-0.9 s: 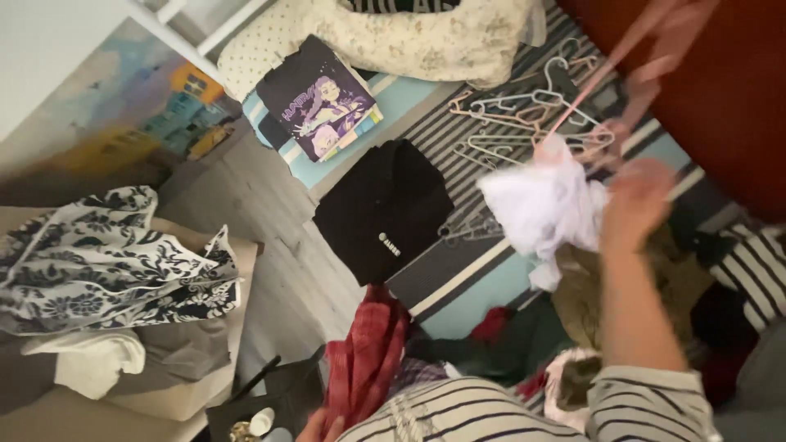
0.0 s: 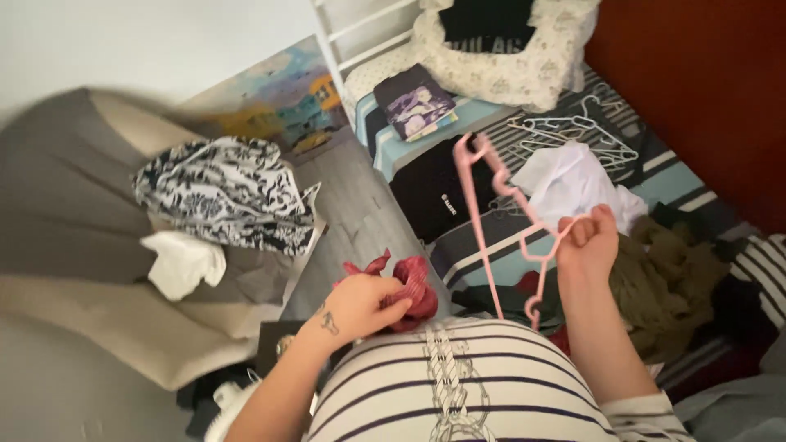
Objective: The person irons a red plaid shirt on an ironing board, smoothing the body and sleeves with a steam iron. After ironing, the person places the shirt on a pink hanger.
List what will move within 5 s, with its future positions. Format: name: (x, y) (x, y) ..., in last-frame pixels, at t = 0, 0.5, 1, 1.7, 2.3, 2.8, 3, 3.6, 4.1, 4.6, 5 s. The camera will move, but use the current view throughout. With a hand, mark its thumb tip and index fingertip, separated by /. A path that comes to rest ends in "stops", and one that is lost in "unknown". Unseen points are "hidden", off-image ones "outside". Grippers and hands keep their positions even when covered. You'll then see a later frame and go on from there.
red plaid shirt: (411, 292) (411, 284) (399, 264) (404, 259) (483, 198) (464, 255) (428, 277) (382, 398) outside outside outside
pink plastic hanger: (513, 231) (522, 262) (463, 235) (336, 176) (463, 91) (506, 189) (467, 211) (412, 341) outside outside outside
left hand: (407, 305)/(394, 302) (411, 294)/(402, 291) (400, 273)/(395, 271) (376, 231)/(368, 230) (375, 258)/(377, 258) (382, 243)/(369, 236) (413, 262)/(399, 245) outside outside outside outside
right hand: (586, 210)/(593, 216) (579, 252)/(571, 254) (600, 205)/(580, 207) (361, 192)/(351, 192) (487, 136)/(457, 115) (502, 211)/(491, 214) (464, 244)/(466, 244) (436, 284)/(422, 288) (191, 382)/(192, 374) outside outside

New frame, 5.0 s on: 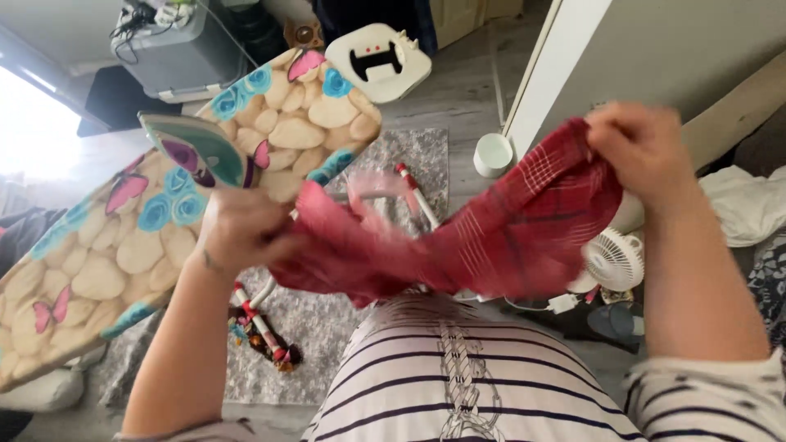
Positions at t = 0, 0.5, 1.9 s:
red plaid shirt: (448, 246) (453, 123) outside
pink plastic hanger: (383, 215) (417, 9) outside
left hand: (301, 238)/(275, 229) (379, 91)/(361, 104) (323, 138)/(310, 121)
right hand: (600, 131)/(589, 143) (674, 44)/(669, 50) outside

